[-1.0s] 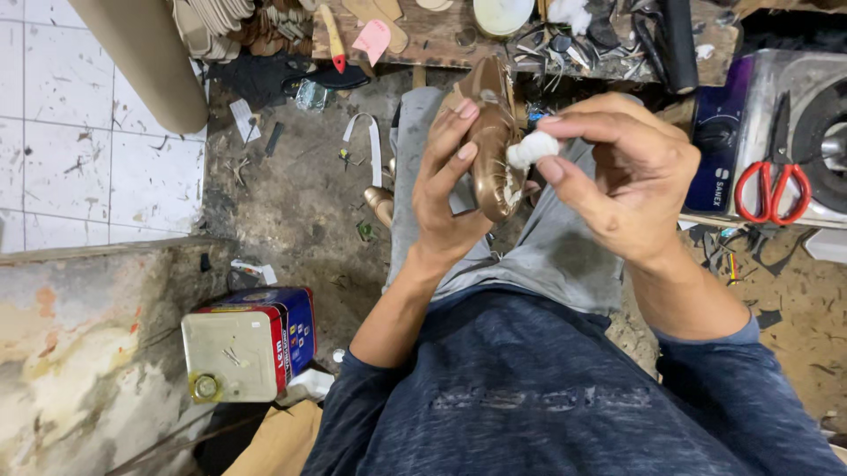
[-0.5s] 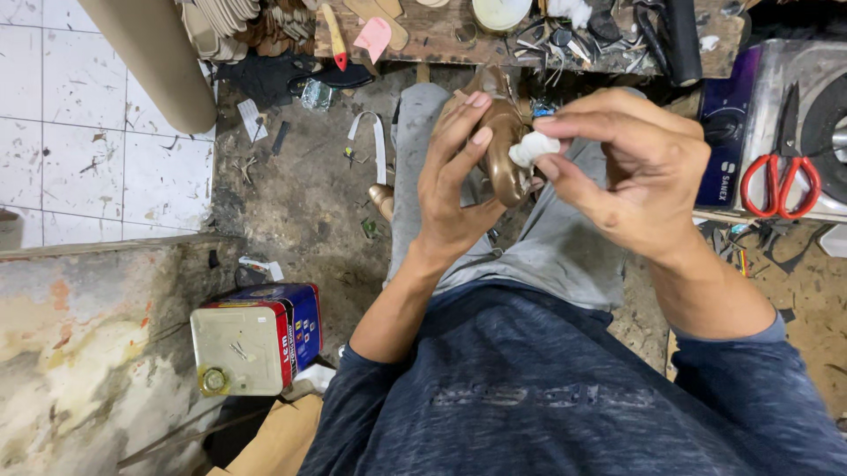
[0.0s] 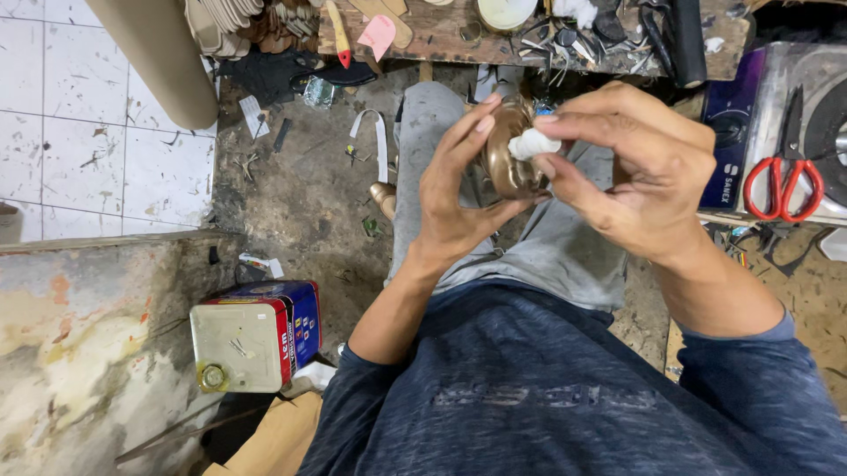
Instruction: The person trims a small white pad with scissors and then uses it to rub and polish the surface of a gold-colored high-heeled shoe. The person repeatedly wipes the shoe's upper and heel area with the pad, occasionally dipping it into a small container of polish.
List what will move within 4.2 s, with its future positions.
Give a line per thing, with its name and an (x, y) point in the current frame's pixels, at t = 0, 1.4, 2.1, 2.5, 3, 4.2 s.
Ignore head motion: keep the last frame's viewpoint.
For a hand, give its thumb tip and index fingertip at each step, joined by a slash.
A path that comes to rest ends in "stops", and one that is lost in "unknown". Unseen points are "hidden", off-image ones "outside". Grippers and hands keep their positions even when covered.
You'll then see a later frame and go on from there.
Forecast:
gold high-heeled shoe: (507, 148) (502, 179) (496, 196) (495, 193) (492, 183) (506, 199)
small white pad: (533, 144) (516, 150) (502, 158) (501, 192) (495, 219) (546, 96)
left hand: (540, 197)/(490, 120) (509, 205)/(470, 109) (466, 164)/(477, 111) (460, 151)/(474, 108) (452, 130)/(480, 104) (492, 191)/(494, 118)
right hand: (535, 155)/(541, 123) (521, 156)/(524, 124) (512, 178)/(510, 152) (516, 201)/(511, 180) (506, 228)/(501, 210) (548, 110)/(553, 83)

